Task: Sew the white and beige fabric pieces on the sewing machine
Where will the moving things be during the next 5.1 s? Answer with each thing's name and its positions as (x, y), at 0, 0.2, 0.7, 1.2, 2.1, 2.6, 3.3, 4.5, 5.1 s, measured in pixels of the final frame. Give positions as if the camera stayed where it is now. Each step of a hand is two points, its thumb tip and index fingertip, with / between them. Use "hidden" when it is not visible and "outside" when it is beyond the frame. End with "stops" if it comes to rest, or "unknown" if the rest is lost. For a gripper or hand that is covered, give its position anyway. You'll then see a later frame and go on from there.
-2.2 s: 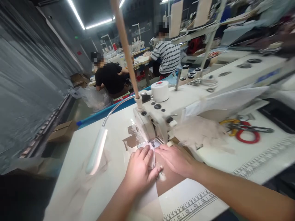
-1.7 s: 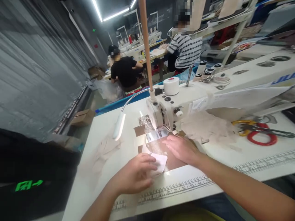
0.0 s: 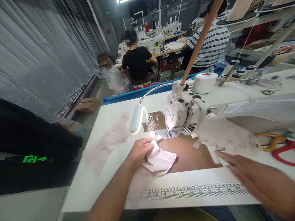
pale beige fabric piece: (154, 163) (153, 165) (153, 165) (151, 167) (152, 167) (153, 167) (161, 168) (165, 172) (162, 162)
metal thread snips: hidden (176, 157) (167, 152) (179, 150) (203, 147) stops
left hand: (156, 144)/(157, 140) (156, 145)/(157, 140) (156, 145)/(157, 140) (156, 146)/(154, 135) (152, 143)/(150, 143) (152, 139)/(151, 144) (163, 140)/(164, 146) (160, 162)/(163, 164) (150, 180)/(155, 173)

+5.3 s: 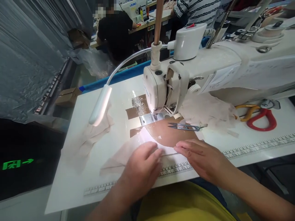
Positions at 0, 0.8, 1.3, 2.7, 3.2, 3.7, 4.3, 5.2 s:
pale beige fabric piece: (141, 140) (142, 141) (141, 141) (143, 148) (143, 149) (158, 165) (140, 157) (153, 154)
left hand: (159, 164)/(163, 152) (170, 172)/(169, 151) (169, 173)/(168, 152) (119, 168)/(125, 158) (119, 169)/(126, 160) (116, 181)/(123, 175) (118, 164)/(120, 152) (152, 133)/(153, 123)
right hand: (189, 155)/(174, 150) (195, 156)/(182, 147) (197, 154)/(183, 146) (188, 148)/(179, 146) (190, 151)/(179, 148) (207, 156)/(197, 157) (176, 158)/(168, 150) (171, 142)/(164, 141)

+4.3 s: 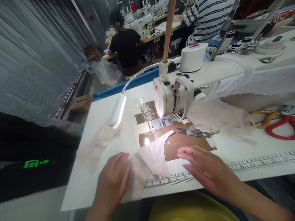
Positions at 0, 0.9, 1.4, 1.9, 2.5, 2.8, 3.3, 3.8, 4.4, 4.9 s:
pale beige fabric piece: (150, 161) (163, 159) (163, 152) (162, 151) (161, 149) (165, 154) (164, 153) (164, 152) (160, 148) (156, 148)
left hand: (129, 167)/(130, 155) (161, 138)/(161, 128) (162, 131)/(162, 128) (162, 128)/(162, 126) (161, 128)/(159, 129) (168, 139)/(173, 134) (167, 135)/(171, 129) (166, 135)/(171, 129) (164, 134)/(167, 133) (157, 132)/(163, 133)
right hand: (187, 164)/(177, 155) (180, 147)/(174, 146) (176, 133)/(171, 135) (178, 131)/(178, 137) (180, 131)/(178, 137) (177, 133)/(178, 140) (182, 132)/(180, 139) (181, 131)/(176, 137) (177, 132)/(171, 134) (177, 131)/(166, 126)

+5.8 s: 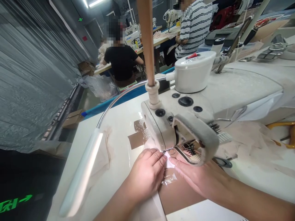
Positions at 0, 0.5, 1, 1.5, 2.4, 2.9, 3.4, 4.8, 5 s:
pale beige fabric piece: (152, 206) (147, 203) (141, 219) (146, 208) (149, 219) outside outside (156, 201) (158, 204)
left hand: (165, 168)/(167, 170) (158, 162)/(164, 162) (144, 176)/(154, 177) outside outside outside (168, 216)/(167, 191) outside outside
right hand: (182, 164)/(170, 161) (179, 162)/(166, 158) (176, 163)/(168, 160) (177, 173)/(164, 168) (174, 178)/(165, 171) (175, 179)/(176, 188) (188, 201)/(185, 201) (241, 214)/(216, 209) unknown

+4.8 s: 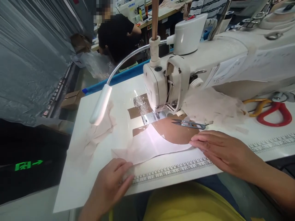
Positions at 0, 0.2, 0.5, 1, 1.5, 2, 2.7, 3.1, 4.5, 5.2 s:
pale beige fabric piece: (148, 145) (150, 144) (151, 141) (153, 155) (155, 167) (180, 158) (175, 149) (177, 149) (174, 149) (165, 159)
left hand: (130, 174)/(134, 164) (141, 165)/(148, 157) (156, 165)/(155, 145) (151, 148)/(151, 142) (153, 156)/(153, 149) (150, 139)/(150, 140) (136, 127)/(147, 127) (142, 127)/(146, 126) (132, 126)/(133, 126) (148, 132)/(154, 134)

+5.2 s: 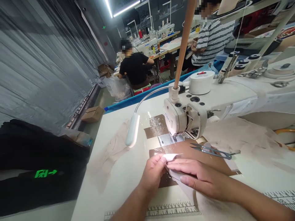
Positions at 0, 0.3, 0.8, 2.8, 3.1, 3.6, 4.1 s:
pale beige fabric piece: (189, 190) (187, 198) (183, 195) (173, 198) (174, 201) stops
metal thread snips: (212, 151) (212, 151) (212, 151) (208, 168) (183, 168) (189, 172) (189, 171)
left hand: (168, 156)/(174, 159) (169, 165)/(167, 174) (155, 163)/(160, 162) (175, 170)/(175, 173) (175, 170)/(177, 173) (173, 169)/(180, 169) (173, 172)/(181, 166)
right hand: (181, 179)/(167, 172) (183, 166)/(172, 159) (181, 169)/(187, 176) (208, 168)/(191, 155) (190, 174)/(179, 158) (188, 172)/(179, 159) (188, 171)/(179, 158)

